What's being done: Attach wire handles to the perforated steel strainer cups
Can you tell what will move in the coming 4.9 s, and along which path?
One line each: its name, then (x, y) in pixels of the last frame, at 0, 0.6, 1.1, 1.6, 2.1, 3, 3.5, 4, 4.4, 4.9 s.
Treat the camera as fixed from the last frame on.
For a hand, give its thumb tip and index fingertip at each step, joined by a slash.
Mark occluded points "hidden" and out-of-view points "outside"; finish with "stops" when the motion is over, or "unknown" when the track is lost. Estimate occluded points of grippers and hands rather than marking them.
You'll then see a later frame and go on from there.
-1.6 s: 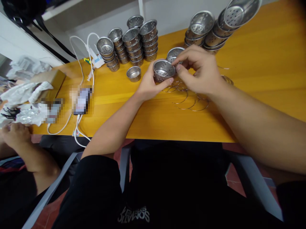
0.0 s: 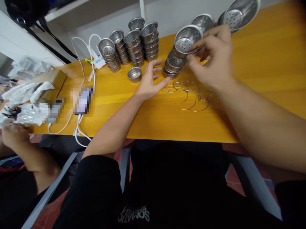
perforated steel strainer cup: (187, 41) (178, 54) (176, 54) (177, 53) (182, 44) stops
perforated steel strainer cup: (135, 74) (135, 74) (135, 74) (135, 74) (135, 74) (135, 74) (135, 74) (140, 73) (153, 70) (156, 71)
stack of strainer cups with handles: (174, 66) (174, 66) (174, 66) (174, 66) (174, 66) (173, 60) stops
curved wire handle: hidden hidden hidden hidden hidden hidden hidden hidden (178, 81) (179, 72)
left hand: (167, 79)/(160, 58) (167, 79)/(162, 58) (168, 81)/(164, 60) (168, 83)/(166, 61) (168, 83)/(166, 65) (167, 83)/(166, 66) (165, 79)/(165, 64) (147, 76)/(136, 65) (160, 75)/(149, 53) (165, 78)/(157, 59)
right hand: (184, 57)/(187, 51) (176, 74)/(179, 51) (176, 70)/(182, 44) (173, 70)/(183, 39) (182, 64)/(196, 26) (171, 82)/(166, 72) (172, 81)/(168, 67) unknown

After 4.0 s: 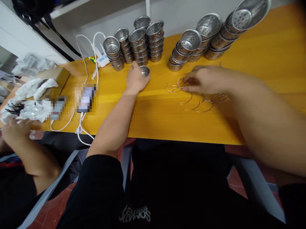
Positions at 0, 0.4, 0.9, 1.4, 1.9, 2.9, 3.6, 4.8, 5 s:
perforated steel strainer cup: (143, 72) (158, 69) (160, 70) (164, 71) (171, 73) (171, 75) (171, 77) (169, 76) (168, 74)
curved wire handle: hidden (182, 80) (184, 71) (178, 67) (178, 68) (177, 69) (174, 72) (171, 76) (171, 72)
left hand: (151, 75)/(139, 64) (164, 75)/(154, 52) (169, 77)/(161, 58) (172, 79)/(165, 59) (167, 85)/(169, 64) (170, 87)/(172, 65) (179, 90)/(174, 67) (175, 88)/(173, 69) (174, 85)/(171, 67)

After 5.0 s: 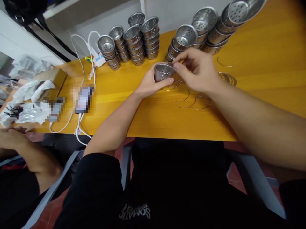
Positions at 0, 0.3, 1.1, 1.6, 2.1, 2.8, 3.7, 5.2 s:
perforated steel strainer cup: (164, 72) (163, 71) (202, 15) (194, 21) (190, 26) stops
curved wire handle: (167, 69) (164, 72) (203, 12) hidden hidden hidden hidden hidden
left hand: (170, 83)/(168, 65) (169, 82)/(167, 64) (171, 76)/(167, 62) (170, 81)/(169, 72) (169, 82)/(169, 74) (168, 82)/(170, 74) (147, 58)/(141, 50) unknown
right hand: (171, 67)/(171, 65) (168, 77)/(169, 74) (196, 42)/(197, 27) (192, 44)/(193, 32) (193, 42)/(193, 28) (194, 39)/(196, 37) (169, 69)/(171, 69) (171, 69)/(167, 72)

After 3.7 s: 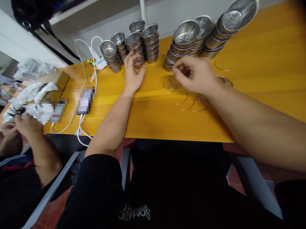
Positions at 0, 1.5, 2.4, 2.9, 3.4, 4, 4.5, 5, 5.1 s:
perforated steel strainer cup: (180, 48) (180, 48) (183, 46) (185, 44) (188, 42) (190, 42) (194, 53) stops
perforated steel strainer cup: (185, 35) (185, 35) (187, 34) (190, 31) (194, 29) (200, 31) (208, 54) stops
perforated steel strainer cup: (133, 41) hidden (129, 52) stops
stack of steel strainer cups: (137, 58) hidden (137, 71) stops
stack of strainer cups with handles: (172, 59) (172, 59) (175, 57) (176, 55) (178, 53) stops
right hand: (169, 73)/(171, 73) (170, 73)/(166, 75) (164, 84)/(160, 70) (166, 81)/(164, 66) (167, 81)/(167, 59) (169, 79)/(170, 58) (175, 74)/(176, 72) (177, 70)/(181, 72) (177, 71)/(180, 73)

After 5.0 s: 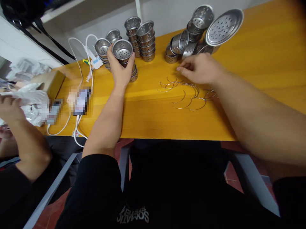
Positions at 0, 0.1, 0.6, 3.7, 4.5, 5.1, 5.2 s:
perforated steel strainer cup: (122, 51) (123, 51) (123, 51) (159, 71) (158, 69) (157, 69) (156, 71)
curved wire handle: hidden hidden hidden (208, 78) (188, 90) (191, 84) (191, 84)
left hand: (131, 52)/(118, 42) (130, 53)/(117, 41) (132, 53)/(116, 39) (165, 82)/(160, 63) (162, 82)/(158, 60) (159, 80)/(156, 57) (162, 82)/(158, 60)
right hand: (174, 69)/(177, 70) (174, 70)/(177, 71) (176, 71)/(179, 74) (204, 82)/(219, 77) (192, 88)/(194, 89) (196, 81)/(194, 82) (196, 81)/(193, 82)

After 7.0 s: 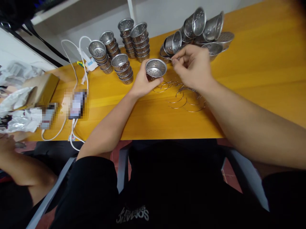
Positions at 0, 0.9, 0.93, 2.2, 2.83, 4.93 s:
perforated steel strainer cup: hidden (161, 73) (161, 72) (160, 73) (152, 70) (207, 39)
curved wire handle: (167, 59) (165, 65) (164, 65) (160, 74) (152, 71) hidden
right hand: (166, 58)/(166, 61) (161, 64)/(162, 65) (161, 64)/(162, 65) (157, 72)/(169, 73) (157, 76)/(159, 70) (207, 40)/(206, 44)

